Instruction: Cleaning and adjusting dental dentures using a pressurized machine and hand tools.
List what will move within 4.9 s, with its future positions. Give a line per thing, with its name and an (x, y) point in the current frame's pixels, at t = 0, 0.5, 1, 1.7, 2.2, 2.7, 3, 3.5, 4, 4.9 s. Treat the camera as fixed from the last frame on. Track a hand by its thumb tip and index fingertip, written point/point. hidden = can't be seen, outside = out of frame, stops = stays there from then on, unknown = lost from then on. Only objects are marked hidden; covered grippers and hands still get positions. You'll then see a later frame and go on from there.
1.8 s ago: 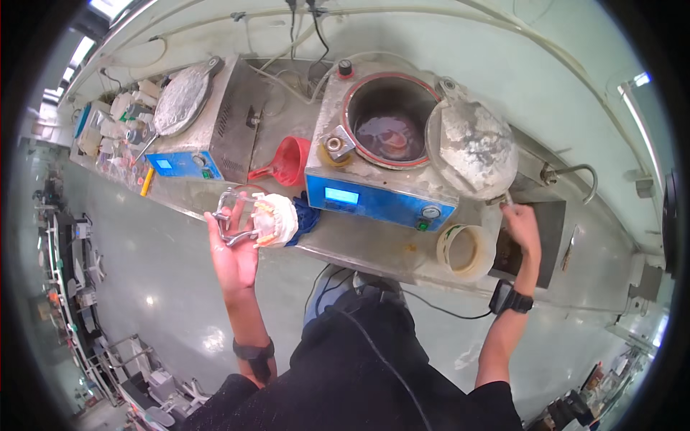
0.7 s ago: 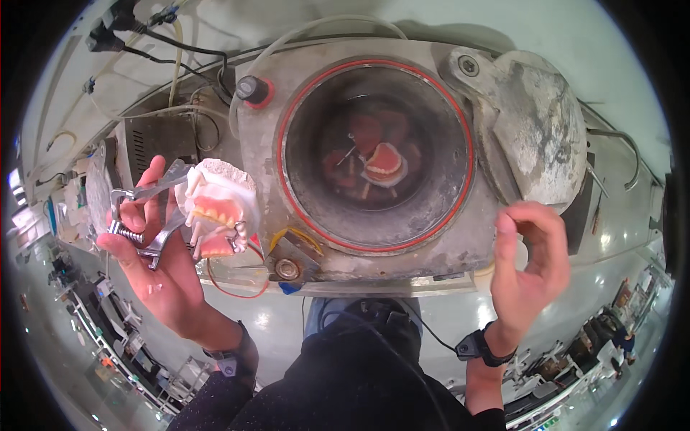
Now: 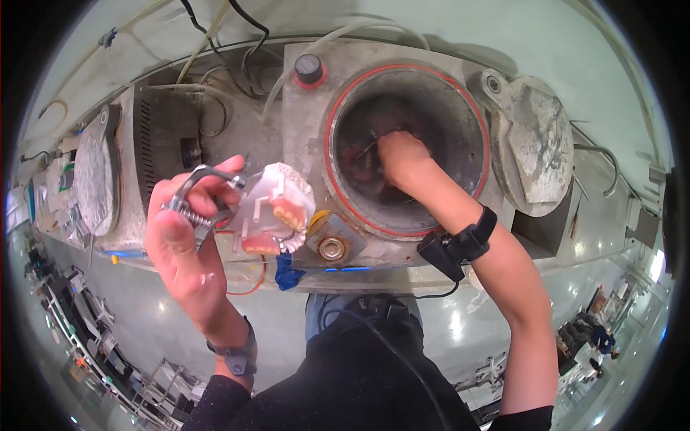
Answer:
white plaster dental model on metal articulator: (257, 208) (297, 164) (365, 134) (400, 140) stops
yellow dental cast with white base and metal hinge: (402, 164) (405, 164) (522, 183) (564, 186) (565, 186) (560, 184) (561, 185) (564, 184) (559, 182) (568, 187)
full pink upper denture: (402, 162) (406, 168) (532, 186) (572, 192) (572, 190) (567, 187) (566, 188) (569, 187) (566, 185) (576, 188)
small pink partial denture: hidden hidden hidden hidden hidden hidden hidden (366, 177) (240, 198) (271, 249)
left hand: (155, 225)/(204, 196) (249, 132)/(275, 117) (384, 120)/(369, 97) (397, 119)/(386, 112) (391, 108)/(408, 97) (342, 177)/(345, 171) (352, 168)/(366, 158) (353, 159)/(357, 156) (209, 203)/(213, 188) (256, 249)/(254, 242)
right hand: (394, 172)/(392, 158) (411, 191)/(417, 140) (499, 201)/(528, 165) (552, 181)/(573, 179) (560, 191)/(574, 176) (544, 179)/(566, 171) (546, 181)/(569, 173) (546, 180)/(567, 172) (548, 180)/(567, 172) (557, 181)/(573, 172)

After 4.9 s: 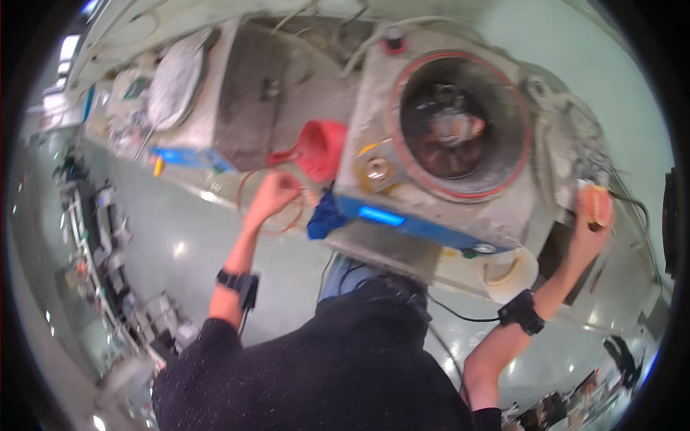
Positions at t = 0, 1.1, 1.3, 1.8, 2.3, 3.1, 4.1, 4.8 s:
yellow dental cast with white base and metal hinge: (592, 203) (585, 199) (583, 198) (589, 200) (585, 200) (584, 197) (582, 195) (519, 213)
full pink upper denture: (598, 206) (591, 204) (588, 203) (596, 203) (591, 206) (590, 201) (588, 200) (510, 196)
small pink partial denture: hidden hidden (423, 158) (293, 164) hidden hidden hidden hidden
left hand: (297, 192)/(297, 187) (410, 157)/(420, 155) (427, 149)/(441, 144) (270, 174)/(269, 165) (358, 122)/(365, 111) (431, 103)/(437, 104) (422, 97)/(432, 97) (484, 229)/(541, 174)
right hand: (582, 194)/(598, 193) (573, 189)/(594, 193) (569, 187)/(592, 190) (578, 195)/(595, 194) (574, 196)/(595, 197) (573, 187)/(593, 189) (570, 190)/(597, 191) (480, 218)/(539, 180)

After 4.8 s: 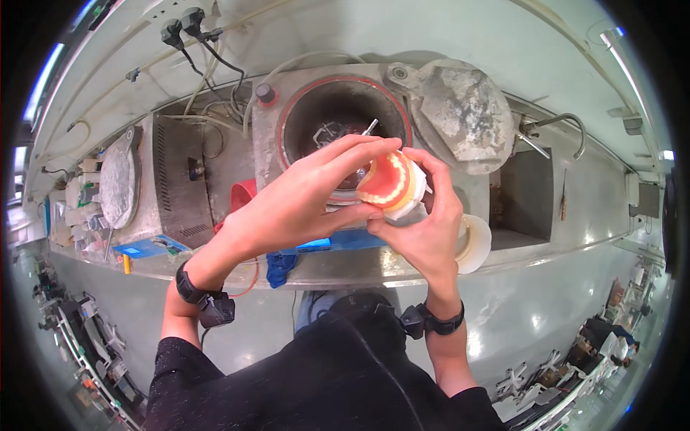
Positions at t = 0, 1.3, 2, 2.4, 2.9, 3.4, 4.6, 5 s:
round metal pressure pot lid with handle: (461, 115) (461, 115) (461, 115) (461, 115) (354, 144) (344, 128) stops
yellow dental cast with white base and metal hinge: (399, 189) (371, 235) (336, 219) (193, 270) (239, 348) (225, 361) (193, 372) (186, 356)
full pink upper denture: (384, 179) (352, 225) (313, 217) (171, 283) (232, 358) (219, 369) (183, 373) (176, 358)
left hand: (372, 216)/(398, 147) (348, 254)/(367, 198) (352, 256)/(342, 186) (194, 292)/(176, 239) (248, 353)/(223, 340) (230, 368)/(215, 354) (186, 380)/(185, 365) (178, 366)/(179, 349)
right hand: (370, 208)/(408, 152) (370, 268)/(381, 214) (348, 262)/(354, 199) (530, 168)/(533, 171) (287, 242)/(307, 245) (276, 230)/(274, 239) (268, 261)/(281, 250) (291, 235)/(293, 222)

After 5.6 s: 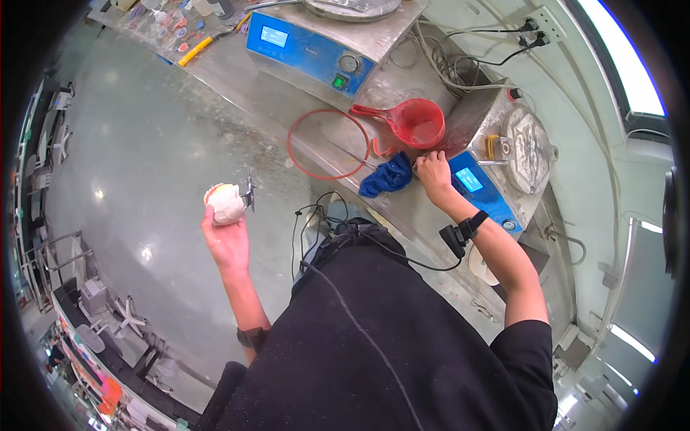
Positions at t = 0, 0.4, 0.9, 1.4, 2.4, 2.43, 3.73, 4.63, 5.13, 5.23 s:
yellow dental cast with white base and metal hinge: (226, 204) (229, 207) (236, 203) (279, 183) (259, 175) (259, 176) (324, 192) (340, 165) (352, 142) (355, 140)
full pink upper denture: (210, 195) (217, 196) (233, 181) (274, 151) (265, 146) (266, 148) (328, 160) (349, 146) (363, 126) (367, 125)
slim metal wax knife: (351, 155) (351, 155) (352, 151) (406, 138) (351, 169) (351, 169) (397, 198) (390, 192) (386, 182) (392, 177)
left hand: (206, 209)/(216, 192) (207, 218)/(218, 197) (203, 205)/(241, 172) (234, 151)/(282, 134) (254, 178)/(217, 122) (258, 178)/(216, 124) (367, 189)/(291, 166) (353, 176)/(329, 134) (364, 155)/(355, 116) (370, 152)/(356, 111)
right hand: (424, 167)/(426, 161) (418, 164)/(416, 158) (362, 159)/(362, 151) (418, 156)/(404, 154) (417, 201)/(371, 170) (420, 200)/(372, 169) (440, 217)/(410, 197) (420, 206)/(397, 205) (411, 207)/(391, 197) (417, 203)/(399, 200)

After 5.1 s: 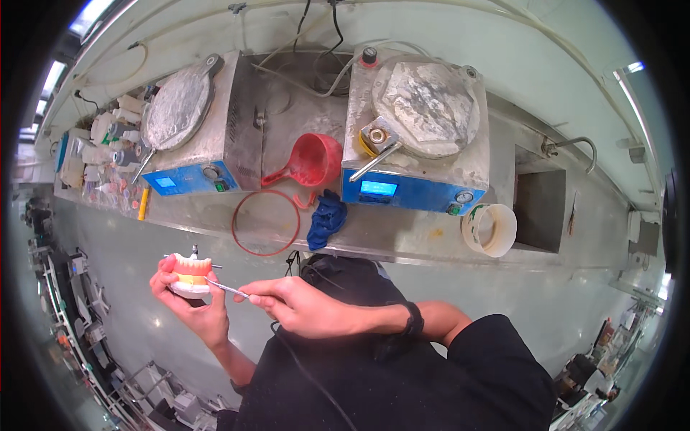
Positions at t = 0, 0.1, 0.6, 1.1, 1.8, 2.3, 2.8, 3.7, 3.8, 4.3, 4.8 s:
yellow dental cast with white base and metal hinge: (191, 282) (193, 278) (271, 234) (323, 177) (332, 173) (310, 177) (314, 219) (269, 415) (267, 419) (236, 386) (250, 393)
full pink upper denture: (192, 265) (196, 261) (266, 224) (315, 171) (332, 169) (313, 168) (304, 200) (263, 378) (261, 381) (224, 365) (236, 375)
slim metal wax knife: (231, 290) (230, 287) (391, 190) (494, 115) (505, 140) (512, 149) (469, 190) (300, 401) (297, 402) (286, 385) (280, 388)
left hand: (213, 276)/(175, 271) (216, 271)/(178, 264) (253, 196)/(286, 184) (315, 144)/(341, 145) (330, 144)/(338, 152) (299, 143)/(316, 148) (271, 197)/(316, 179) (232, 406)/(248, 395) (231, 413)/(244, 399) (218, 402)/(221, 368) (226, 391)/(223, 376)
right hand: (256, 300)/(241, 298) (256, 296)/(248, 298) (389, 194)/(386, 205) (486, 116)/(472, 112) (509, 130)/(490, 127) (508, 147)/(492, 152) (480, 201)/(469, 205) (313, 403)/(312, 404) (308, 405)/(308, 405) (296, 389)/(302, 391) (293, 387)/(295, 388)

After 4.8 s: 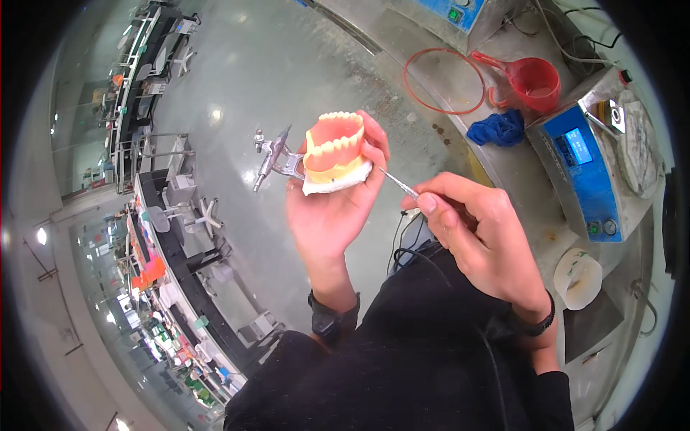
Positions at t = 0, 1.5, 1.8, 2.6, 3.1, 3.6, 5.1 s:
yellow dental cast with white base and metal hinge: (334, 170) (309, 181) (303, 182) (306, 168) (329, 150) (336, 218) (303, 229)
full pink upper denture: (334, 138) (315, 150) (308, 150) (307, 139) (406, 133) stops
slim metal wax knife: (405, 189) (341, 196) (340, 195) (340, 180) (486, 163) (578, 170) (552, 57)
left hand: (303, 141)/(332, 115) (270, 151)/(293, 141) (264, 155)/(284, 144) (264, 149)/(289, 129) (313, 141)/(328, 131) (326, 212)/(335, 204) (294, 227)/(300, 216)
right hand: (434, 200)/(420, 208) (370, 203)/(359, 195) (375, 203)/(361, 196) (366, 192)/(366, 193) (489, 171)/(478, 168) (573, 179)/(571, 176) (556, 66)/(559, 64)

